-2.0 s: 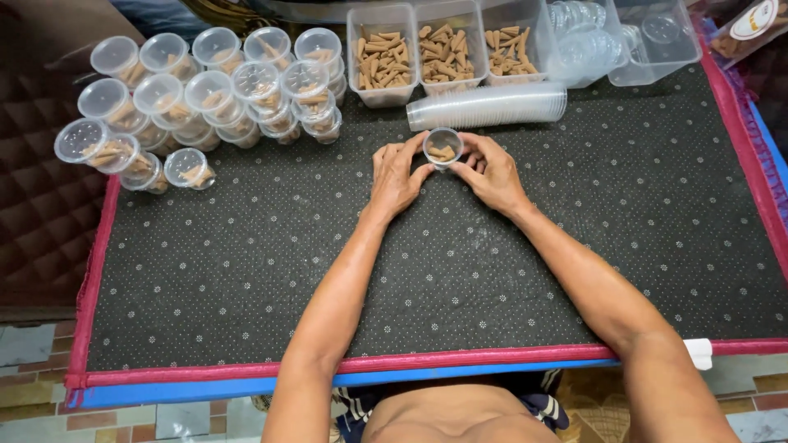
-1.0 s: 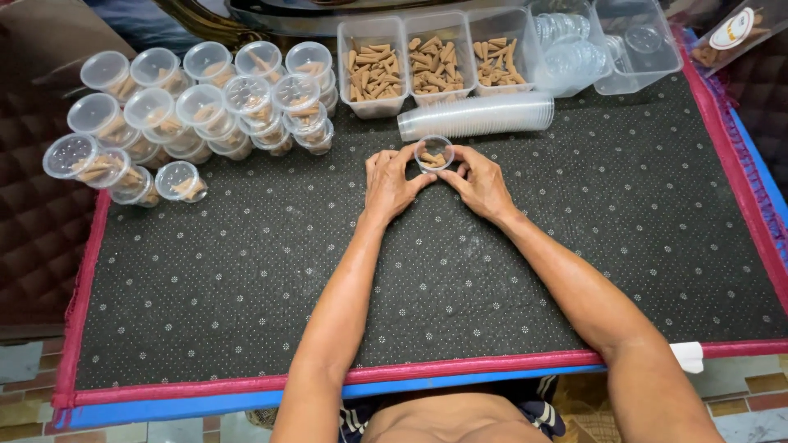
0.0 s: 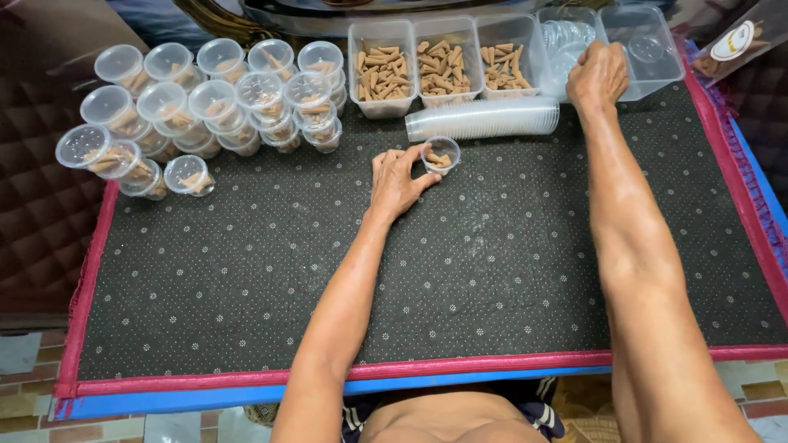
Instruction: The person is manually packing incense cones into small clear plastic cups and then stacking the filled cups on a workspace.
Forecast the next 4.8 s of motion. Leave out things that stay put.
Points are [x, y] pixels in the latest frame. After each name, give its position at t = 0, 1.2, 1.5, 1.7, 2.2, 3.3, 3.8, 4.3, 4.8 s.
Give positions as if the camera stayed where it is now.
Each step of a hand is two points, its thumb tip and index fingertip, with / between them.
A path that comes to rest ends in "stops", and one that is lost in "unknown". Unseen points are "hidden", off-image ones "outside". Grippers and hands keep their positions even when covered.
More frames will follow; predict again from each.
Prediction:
round clear plastic lid: hidden [456, 147] [438, 153] [436, 156] [422, 157] [448, 162] [444, 170] [444, 169] [445, 179]
left hand: [439, 179]/[428, 145] [426, 153]/[423, 136] [433, 157]/[429, 152] [437, 160]/[426, 161] [403, 148]/[410, 145] [427, 162]/[425, 140] [448, 170]/[444, 163] stops
right hand: [588, 67]/[585, 63] [469, 137]/[467, 139] [442, 165]/[445, 154] [445, 163]/[451, 143] [503, 118]/[493, 109] [462, 154]/[459, 144] [449, 170]/[446, 165] stops

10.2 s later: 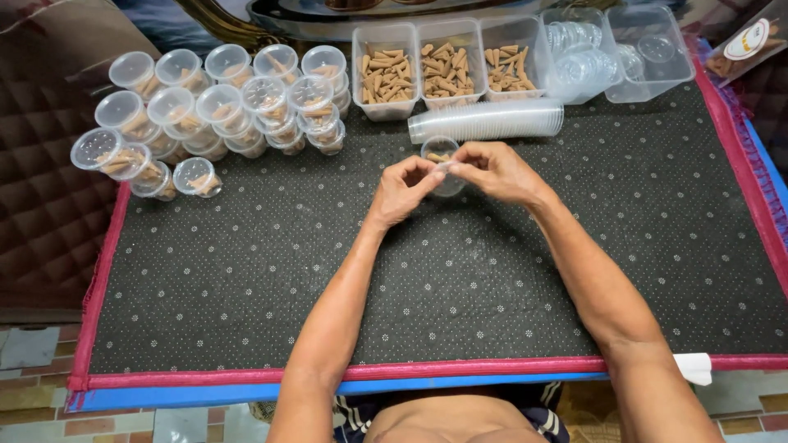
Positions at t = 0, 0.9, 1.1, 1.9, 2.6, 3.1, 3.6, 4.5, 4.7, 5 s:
round clear plastic lid: [447, 177] [445, 169] [445, 167] [445, 164] [443, 165] [444, 168] [443, 161] [443, 166] [465, 136] [471, 137]
left hand: [446, 176]/[444, 169] [442, 172]/[438, 167] [443, 175]/[439, 169] [443, 172]/[438, 166] [440, 173]/[432, 169] [441, 175]/[434, 169] [441, 173]/[434, 166] [445, 177]/[439, 168] [441, 171]/[419, 145] [454, 181]/[426, 142]
right hand: [451, 172]/[448, 170] [457, 168]/[456, 161] [459, 160]/[458, 157] [458, 166]/[457, 159] [458, 169]/[457, 163] [454, 163]/[451, 159] [458, 162]/[456, 156] [453, 160]/[452, 155] [481, 135]/[480, 130] [488, 145]/[486, 135]

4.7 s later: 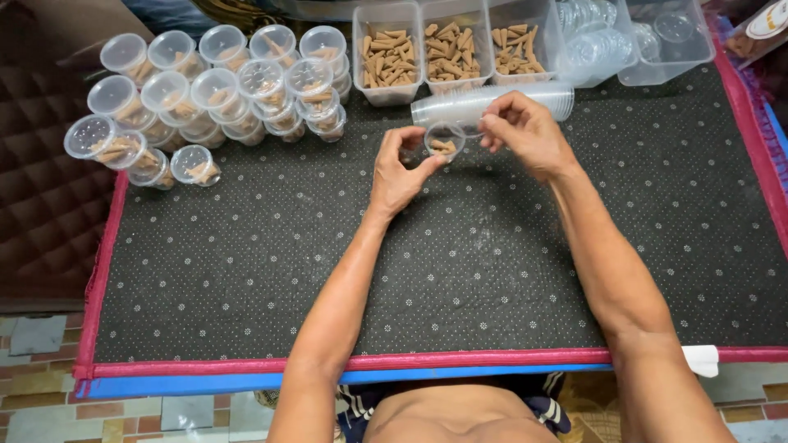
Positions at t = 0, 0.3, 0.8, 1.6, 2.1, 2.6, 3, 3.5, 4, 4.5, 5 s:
small clear plastic cup with incense cones: [443, 141] [445, 143] [420, 136] [414, 134] [426, 140] [446, 140] [445, 145] [446, 148] [448, 153] [449, 156] [443, 154]
round clear plastic lid: [470, 121] [477, 122] [483, 126] [479, 132] [446, 150] [447, 138] [446, 142] [446, 147] [450, 154] [451, 157] [443, 154]
left hand: [445, 157]/[422, 130] [458, 167]/[429, 127] [435, 154]/[407, 122] [433, 150]/[401, 118] [444, 153]/[412, 115] [453, 161]/[434, 116] [433, 141]/[436, 120] [433, 147]/[430, 143] [438, 148]/[437, 143] [441, 148]/[442, 138] [435, 140]/[435, 134]
right hand: [487, 119]/[486, 114] [495, 131]/[493, 119] [500, 129]/[492, 117] [493, 131]/[490, 118] [457, 159]/[456, 141] [455, 144]/[468, 131] [449, 140]/[457, 121] [452, 138]/[451, 121] [449, 142]/[445, 129] [452, 140]/[446, 135] [449, 137]/[452, 130]

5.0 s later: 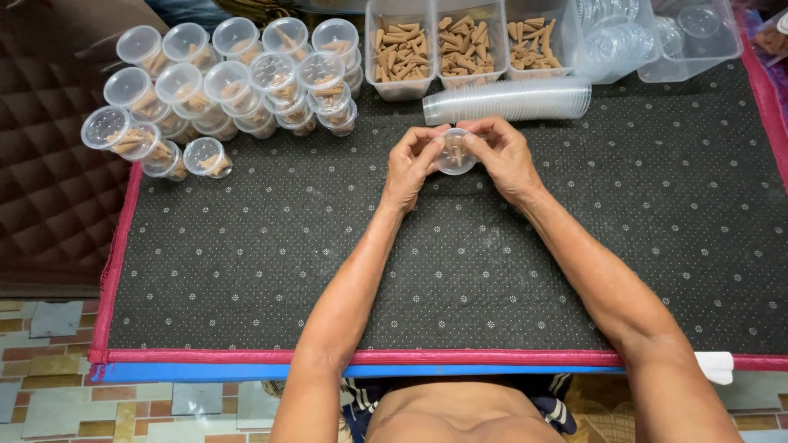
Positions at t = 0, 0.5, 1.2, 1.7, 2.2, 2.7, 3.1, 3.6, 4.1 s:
small clear plastic cup with incense cones: [454, 151] [464, 154] [449, 133] [446, 136] [444, 132] [444, 133] [452, 137] [450, 140] [453, 134]
round clear plastic lid: [454, 151] [466, 154] [449, 129] [446, 133] [446, 130] [444, 130] [452, 135] [450, 139] [453, 133]
left hand: [446, 137]/[446, 131] [457, 157]/[450, 134] [452, 146]/[432, 108] [452, 148]/[434, 114] [450, 137]/[435, 110] [445, 137]/[430, 118] stops

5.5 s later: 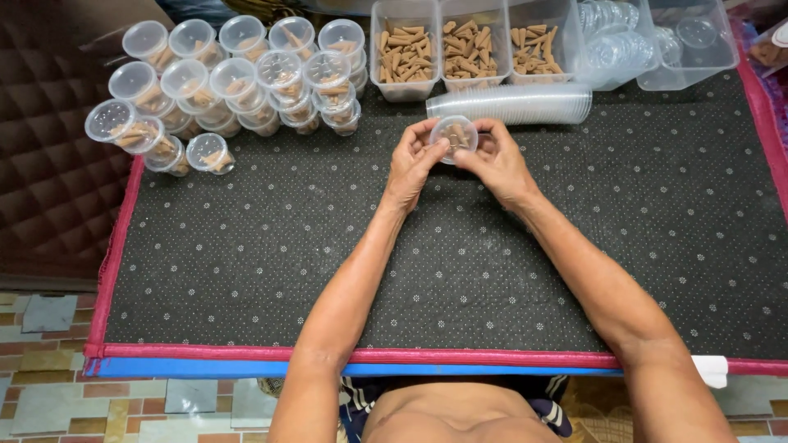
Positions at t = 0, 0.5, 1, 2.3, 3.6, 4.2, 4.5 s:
left hand: [450, 140]/[436, 119] [450, 139]/[437, 119] [448, 139]/[434, 117] [446, 138]/[430, 116] [449, 140]/[434, 118] [453, 145]/[436, 118] [454, 164]/[438, 126]
right hand: [453, 154]/[470, 123] [470, 133]/[474, 111] [457, 151]/[466, 125] [461, 145]/[467, 122] [464, 144]/[466, 123] [456, 147]/[464, 119] [470, 139]/[468, 124]

